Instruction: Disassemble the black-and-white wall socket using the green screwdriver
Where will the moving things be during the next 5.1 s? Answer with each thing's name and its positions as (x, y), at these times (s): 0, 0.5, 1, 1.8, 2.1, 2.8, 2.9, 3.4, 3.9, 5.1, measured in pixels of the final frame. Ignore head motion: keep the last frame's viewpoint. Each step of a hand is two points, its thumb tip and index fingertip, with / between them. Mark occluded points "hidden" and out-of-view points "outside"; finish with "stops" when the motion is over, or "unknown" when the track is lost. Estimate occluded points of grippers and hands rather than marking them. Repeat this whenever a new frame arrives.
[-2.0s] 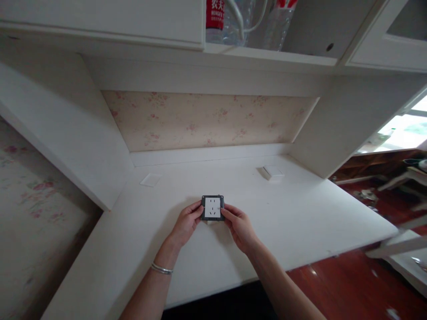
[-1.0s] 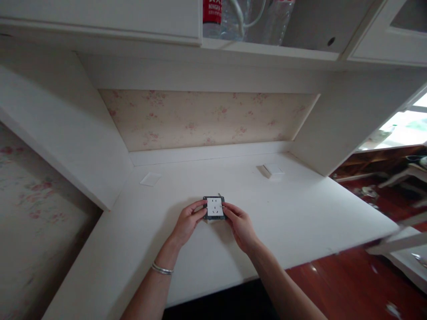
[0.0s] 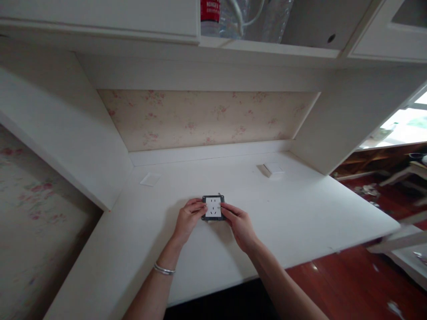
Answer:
black-and-white socket panel: (213, 207) (212, 209) (208, 210) (208, 211) (205, 209) (197, 196) (196, 195) (194, 186) (192, 186) (152, 185)
left hand: (207, 208)/(206, 205) (207, 208)/(206, 207) (211, 212)/(213, 209) (210, 212)/(213, 210) (206, 207)/(209, 207) (196, 197)/(198, 195) (194, 193)/(195, 192) (180, 190)/(182, 191) (141, 244)/(145, 240) (147, 197)/(149, 197)
right hand: (223, 209)/(220, 204) (222, 210)/(219, 204) (215, 212)/(213, 206) (214, 212)/(213, 205) (212, 211)/(208, 205) (205, 195)/(201, 193) (204, 193)/(201, 192) (199, 183)/(197, 181) (198, 181)/(198, 180) (168, 188)/(166, 184)

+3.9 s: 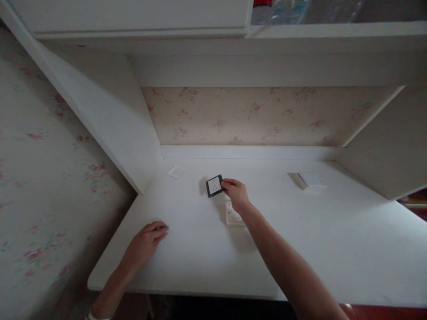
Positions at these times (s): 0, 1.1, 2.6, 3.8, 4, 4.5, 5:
black-and-white socket panel: (215, 186) (177, 178) (176, 178) (172, 179) stops
white socket back box: (234, 214) (234, 214) (193, 162) stops
black switch body in white box: (310, 181) (310, 181) (310, 181) (310, 181) (310, 181) (312, 178) (294, 179)
white switch cover frame: (311, 179) (311, 179) (311, 179) (311, 179) (311, 179) (313, 176) (295, 177)
left hand: (165, 231)/(168, 229) (172, 188)/(174, 188) (170, 190)/(176, 181) (165, 189)/(166, 184) (175, 193)/(175, 188) (205, 210)/(207, 206) (221, 211)/(222, 206)
right hand: (222, 182)/(222, 180) (192, 184)/(190, 179) (191, 176)/(193, 171) (296, 195)/(292, 195) (311, 188)/(321, 185) (305, 184)/(326, 179) (292, 185)/(310, 178)

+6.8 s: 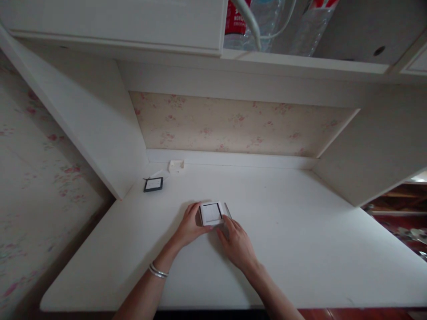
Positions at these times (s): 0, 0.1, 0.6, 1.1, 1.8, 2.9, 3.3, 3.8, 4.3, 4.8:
green screwdriver: (228, 210) (228, 210) (237, 232) (237, 233) (264, 234) (243, 214) (250, 217) (256, 225) stops
black switch body in white box: (211, 214) (211, 215) (212, 214) (212, 214) (215, 215) (217, 223) stops
white switch cover frame: (211, 212) (211, 212) (190, 191) (185, 181) stops
white switch rocker: hidden hidden (215, 212) (215, 212) (218, 214) (221, 222) (221, 222) (221, 223) (221, 223) (217, 218)
white switch rocker: hidden hidden (208, 213) (208, 213) (212, 215) (213, 223) (213, 223) (213, 223) (211, 223) (209, 220)
left hand: (211, 228)/(204, 203) (210, 227)/(203, 203) (193, 198)/(183, 188) (188, 188)/(178, 183) (223, 226)/(219, 206) (225, 237)/(222, 213) (225, 237)/(224, 214) (226, 237)/(224, 214) (226, 238)/(223, 214) (222, 228)/(219, 208)
right hand: (222, 231)/(222, 216) (223, 231)/(222, 215) (234, 248)/(238, 228) (240, 246)/(239, 231) (283, 232)/(277, 233) (252, 198)/(251, 208) (266, 204)/(264, 214) (280, 219)/(274, 225) (280, 225)/(275, 230) (283, 220)/(277, 226)

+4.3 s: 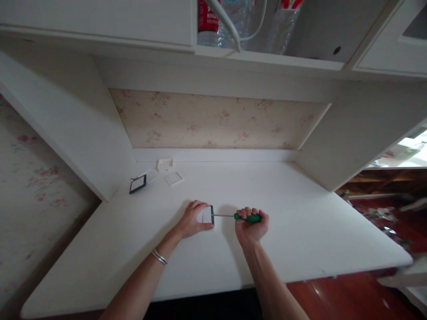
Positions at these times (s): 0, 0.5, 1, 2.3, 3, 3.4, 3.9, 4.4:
green screwdriver: (240, 217) (240, 214) (234, 213) (231, 219) (230, 226) (224, 218) (229, 219) (230, 218)
white switch rocker: (207, 214) (204, 209) (168, 202) (158, 194) stops
left hand: (213, 228)/(211, 207) (209, 219)/(206, 201) (172, 206)/(172, 195) (200, 226)/(203, 205) (199, 226)/(202, 205) (199, 226)/(202, 205) (199, 226)/(203, 205) (201, 221)/(201, 200)
right hand: (261, 210)/(256, 216) (263, 205)/(257, 212) (256, 202)/(251, 209) (250, 213)/(247, 217) (250, 226)/(247, 228) (238, 211)/(237, 216) (246, 215)/(244, 219) (251, 209)/(247, 214)

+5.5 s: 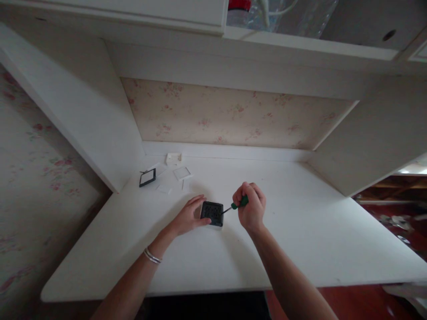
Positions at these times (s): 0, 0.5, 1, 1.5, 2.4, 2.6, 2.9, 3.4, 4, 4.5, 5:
green screwdriver: (236, 205) (225, 199) (233, 203) (231, 202) (223, 198) (226, 202) (223, 197) (224, 198) (224, 201) (222, 201) (225, 200)
left hand: (209, 220)/(207, 199) (210, 232)/(209, 206) stops
right hand: (244, 184)/(244, 197) (224, 179)/(227, 190) (239, 178)/(241, 189) (235, 180)/(237, 191) (221, 177)/(221, 183) (223, 182)/(223, 185) (217, 181)/(220, 184) (221, 193)/(228, 192) (227, 205)/(224, 196) (221, 200)/(221, 196) (222, 195)/(224, 194)

